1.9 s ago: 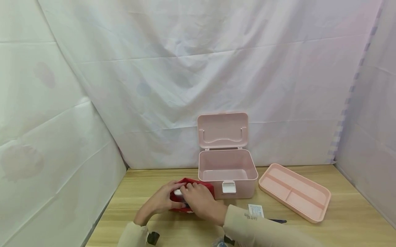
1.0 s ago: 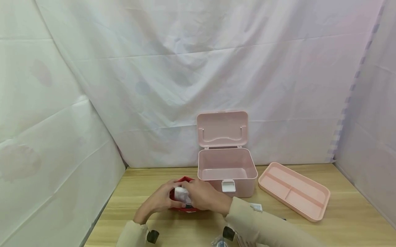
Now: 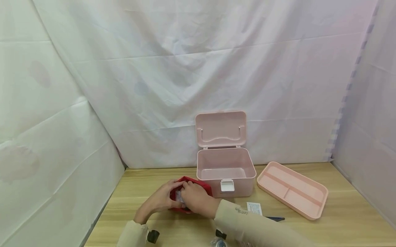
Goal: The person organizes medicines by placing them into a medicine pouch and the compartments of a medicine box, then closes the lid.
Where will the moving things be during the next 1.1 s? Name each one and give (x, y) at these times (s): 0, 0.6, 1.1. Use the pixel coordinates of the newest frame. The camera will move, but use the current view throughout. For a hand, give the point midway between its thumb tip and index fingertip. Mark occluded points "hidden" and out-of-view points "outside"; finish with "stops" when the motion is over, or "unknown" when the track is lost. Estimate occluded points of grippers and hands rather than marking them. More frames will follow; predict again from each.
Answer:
right hand: (183, 199) (192, 194) (218, 189)

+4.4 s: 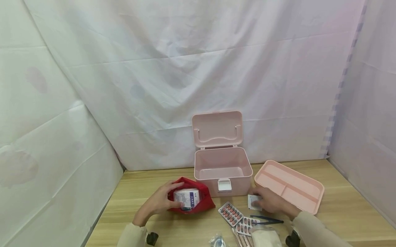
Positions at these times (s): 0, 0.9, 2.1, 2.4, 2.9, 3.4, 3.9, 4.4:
small white sachet: (254, 202) (242, 200) (186, 192) (182, 196) (180, 197) (180, 197) (184, 196) hidden
left hand: (184, 195) (184, 195) (184, 194) (185, 194) (182, 195) (179, 197) (177, 198) (175, 197)
right hand: (251, 204) (238, 197) (183, 190) (183, 195) (182, 199) (179, 202) (170, 213) (170, 208)

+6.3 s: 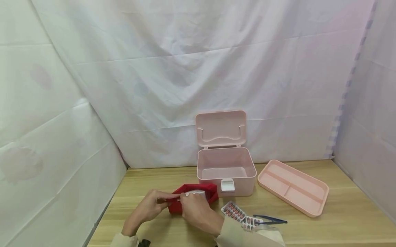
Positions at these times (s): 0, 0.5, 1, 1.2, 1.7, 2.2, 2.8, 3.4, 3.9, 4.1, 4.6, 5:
red first aid pouch: (193, 197) (192, 198) (191, 200) (191, 200) (191, 199) (191, 201) (189, 205) (184, 206) (185, 207) (188, 201) (202, 184) (211, 176)
left hand: (174, 203) (173, 205) (170, 206) (170, 206) (171, 205) (171, 206) (171, 206) (164, 205) (165, 199) (167, 193) (179, 178) (188, 167)
right hand: (184, 205) (191, 205) (193, 202) (195, 203) (189, 206) (183, 210) (191, 206) (209, 199) (217, 200) (221, 190) (227, 174) (232, 168)

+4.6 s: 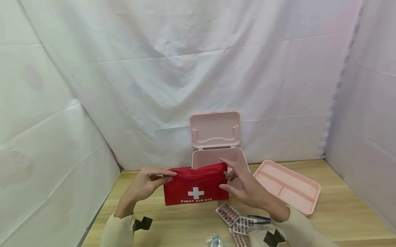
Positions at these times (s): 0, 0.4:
red first aid pouch: (196, 185) (205, 177)
left hand: (172, 179) (182, 168)
right hand: (221, 175) (225, 169)

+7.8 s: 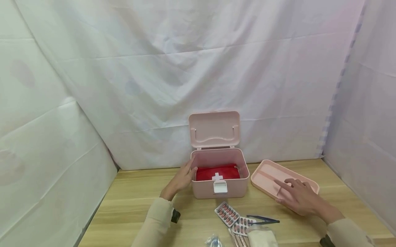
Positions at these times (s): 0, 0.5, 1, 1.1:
pink divided tray: (285, 187) (285, 186) (288, 181) (289, 178)

